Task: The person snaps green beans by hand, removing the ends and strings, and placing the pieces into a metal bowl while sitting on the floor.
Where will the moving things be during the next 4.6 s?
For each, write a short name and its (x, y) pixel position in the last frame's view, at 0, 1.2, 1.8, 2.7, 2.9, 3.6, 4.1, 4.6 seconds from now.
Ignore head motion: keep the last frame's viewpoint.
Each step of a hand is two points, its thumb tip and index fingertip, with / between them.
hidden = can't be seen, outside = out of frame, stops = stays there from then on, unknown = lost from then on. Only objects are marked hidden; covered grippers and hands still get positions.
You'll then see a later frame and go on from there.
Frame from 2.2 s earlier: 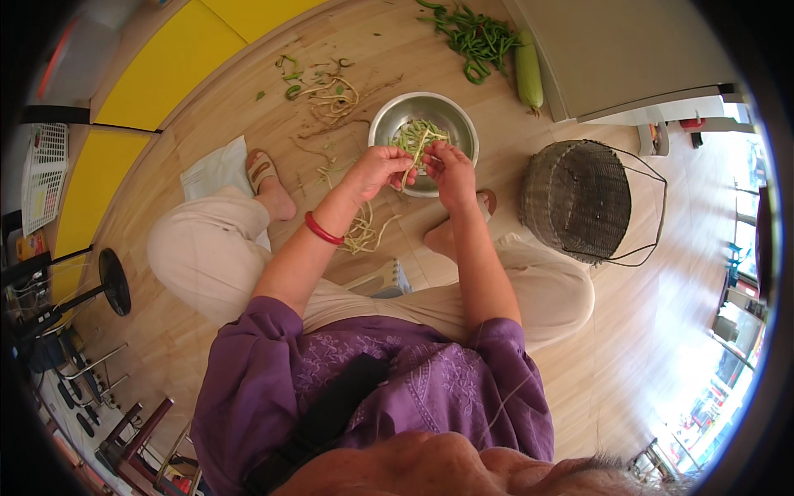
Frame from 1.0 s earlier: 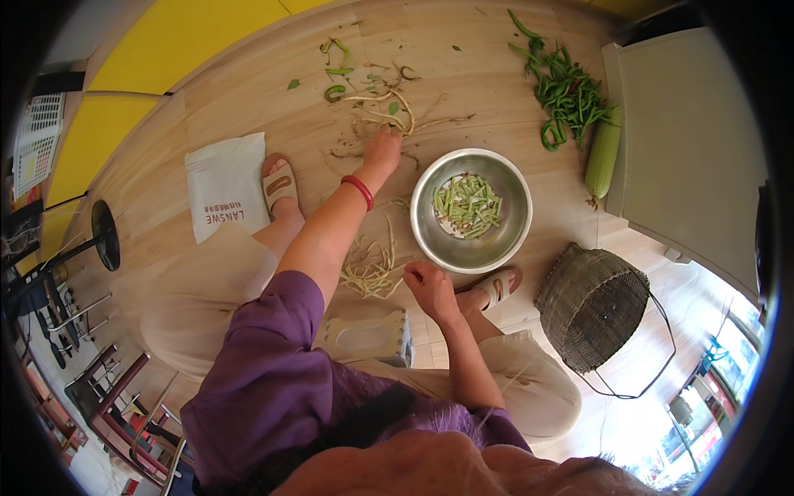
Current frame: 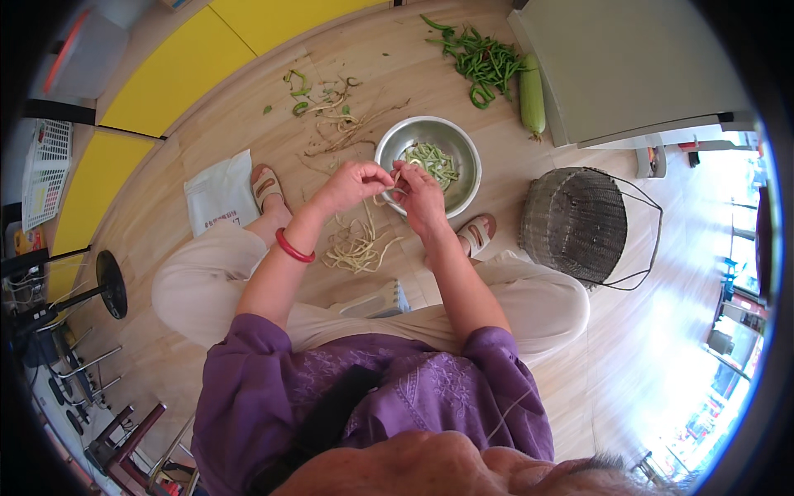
long pale bean pod: (388, 188) (403, 170) (402, 175) (419, 178) (419, 177) (427, 181) (432, 170) (432, 181)
left hand: (386, 186)/(390, 181) (395, 188)/(396, 187) (397, 186)/(397, 187) (404, 172)/(408, 173) (400, 168)/(407, 167) (418, 167)/(425, 165) (417, 170)/(426, 160) (423, 164)/(430, 166)
right hand: (407, 166)/(396, 166) (408, 187)/(406, 187) (408, 189)/(407, 187) (440, 183)/(438, 180) (444, 182)/(443, 180) (444, 181)/(441, 177) (450, 181)/(449, 177) (450, 181)/(449, 176)

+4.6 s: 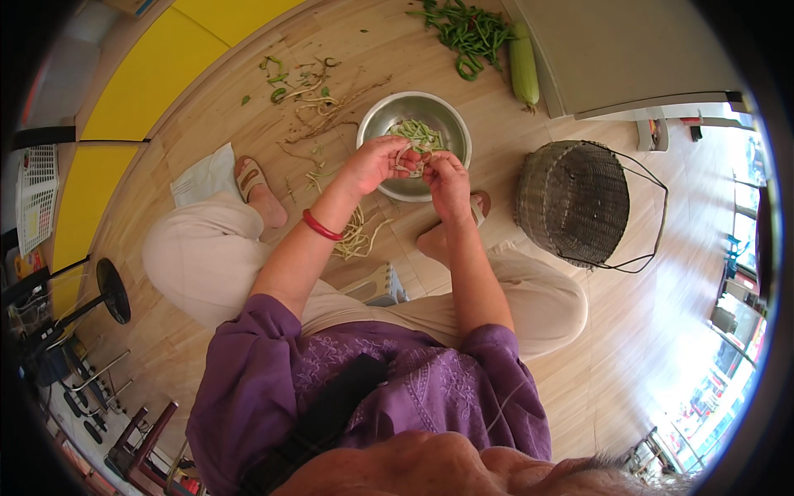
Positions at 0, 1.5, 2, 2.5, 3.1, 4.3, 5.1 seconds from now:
long pale bean pod: (416, 161) (406, 162) (412, 160) (411, 159) (401, 152) (416, 168) (418, 154)
left hand: (403, 144)/(411, 145) (397, 139)/(399, 143) (404, 137)/(411, 148) (400, 147)/(403, 153) (377, 133)/(384, 141) (401, 169)/(404, 173) (402, 165)/(405, 169)
right hand: (435, 160)/(433, 155) (423, 165)/(421, 162) (434, 155)/(429, 160) (438, 154)/(434, 157) (410, 171)/(411, 174) (430, 162)/(431, 166) (435, 156)/(432, 152)

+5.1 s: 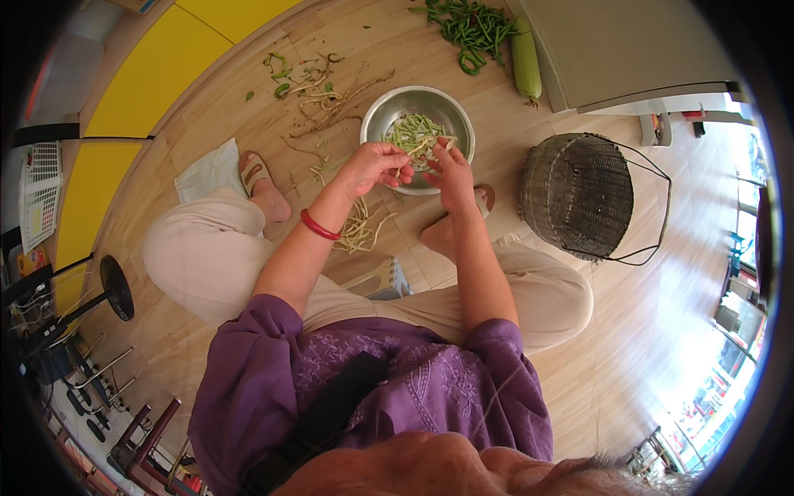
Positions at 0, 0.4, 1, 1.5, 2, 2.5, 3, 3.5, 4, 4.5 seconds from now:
long pale bean pod: (422, 146) (413, 154) (408, 161) (407, 162) (402, 167) (401, 160) (403, 160) (404, 162) (406, 158) (404, 169)
right hand: (439, 148)/(436, 144) (417, 153)/(414, 155) (414, 157)/(413, 165) (412, 160)/(410, 165) (408, 169)/(407, 174) (406, 159)/(404, 162) (407, 163)/(407, 168) stops

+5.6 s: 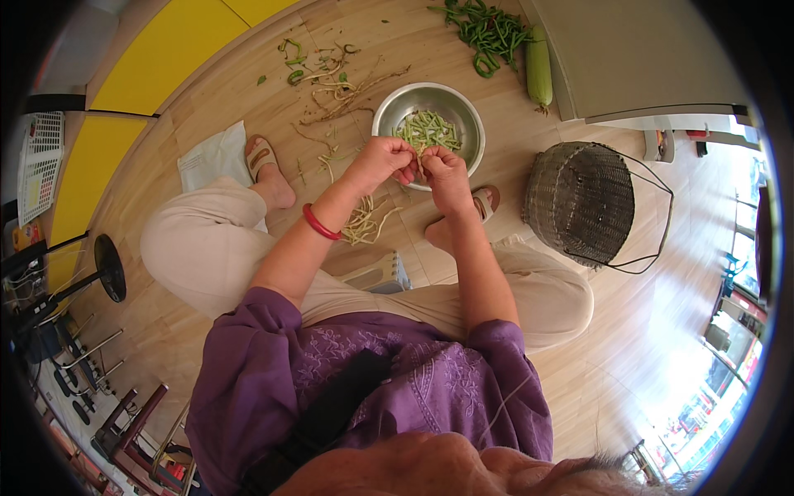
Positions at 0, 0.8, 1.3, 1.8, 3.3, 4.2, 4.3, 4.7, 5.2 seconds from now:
right hand: (424, 158)/(422, 161) (426, 155)/(425, 155) (426, 153)/(425, 155) (428, 154)/(426, 155) (437, 150)/(434, 149) (426, 155)/(421, 156) (424, 156)/(418, 156) stops

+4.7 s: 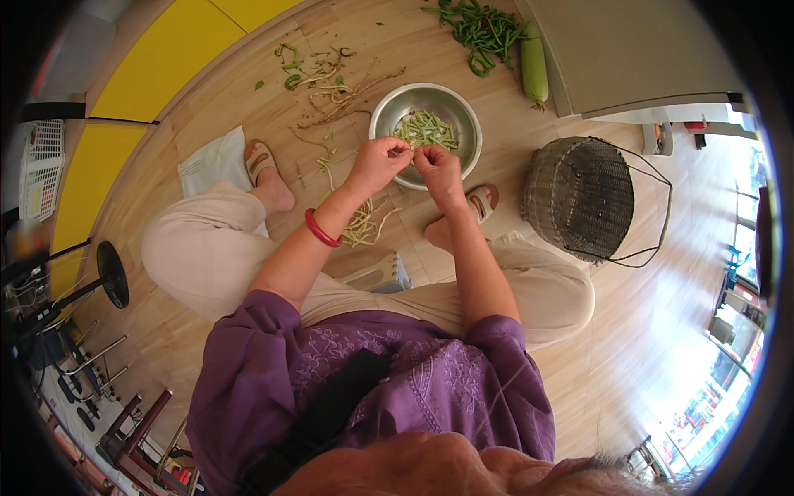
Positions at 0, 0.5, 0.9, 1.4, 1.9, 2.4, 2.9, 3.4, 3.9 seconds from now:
left hand: (410, 153)/(409, 154) (394, 151)/(400, 156) (391, 141)/(399, 140) (402, 145)/(409, 144) (401, 145)/(408, 147) (400, 148)/(404, 153) (401, 140)/(412, 137) (416, 147)/(419, 151) (410, 145)/(414, 151)
right hand: (416, 154)/(415, 157) (415, 156)/(411, 157) (431, 148)/(426, 147) (414, 155)/(410, 158) (414, 156)/(412, 159) (413, 158)/(412, 161) (425, 151)/(421, 155) (430, 151)/(420, 145) (424, 153)/(420, 149)

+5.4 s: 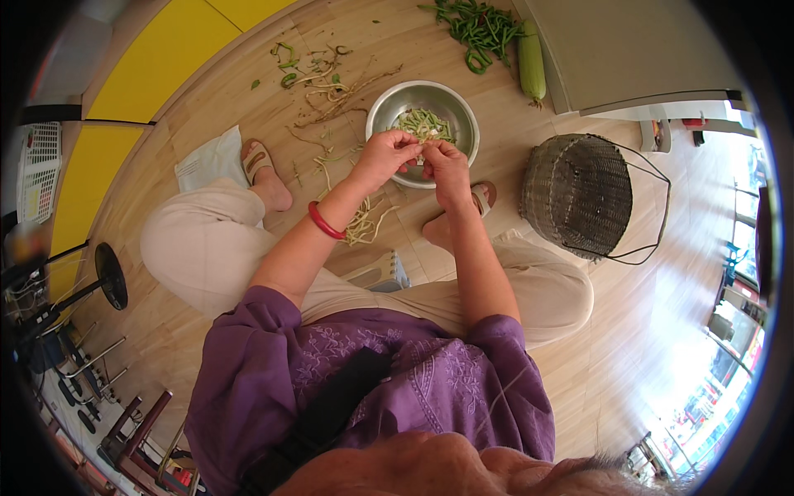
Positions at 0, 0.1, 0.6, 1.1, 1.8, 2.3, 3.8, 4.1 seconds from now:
long pale bean pod: (422, 145) (420, 148) (418, 145) (416, 140) (425, 146) (394, 178) hidden hidden
curved pale bean pod: hidden hidden hidden hidden hidden (319, 87) (377, 123) (391, 139)
left hand: (418, 146)/(420, 146) (418, 147)/(418, 149) (392, 138)/(399, 140) (385, 131)/(390, 133) (419, 148)/(417, 145) (393, 133)/(396, 134) (357, 132)/(359, 123) (377, 150)/(381, 146)
right hand: (426, 145)/(423, 149) (424, 146)/(422, 150) (434, 147)/(430, 150) (440, 143)/(439, 141) (433, 146)/(430, 147) (394, 211)/(394, 213) (376, 129)/(371, 133) (393, 145)/(388, 150)

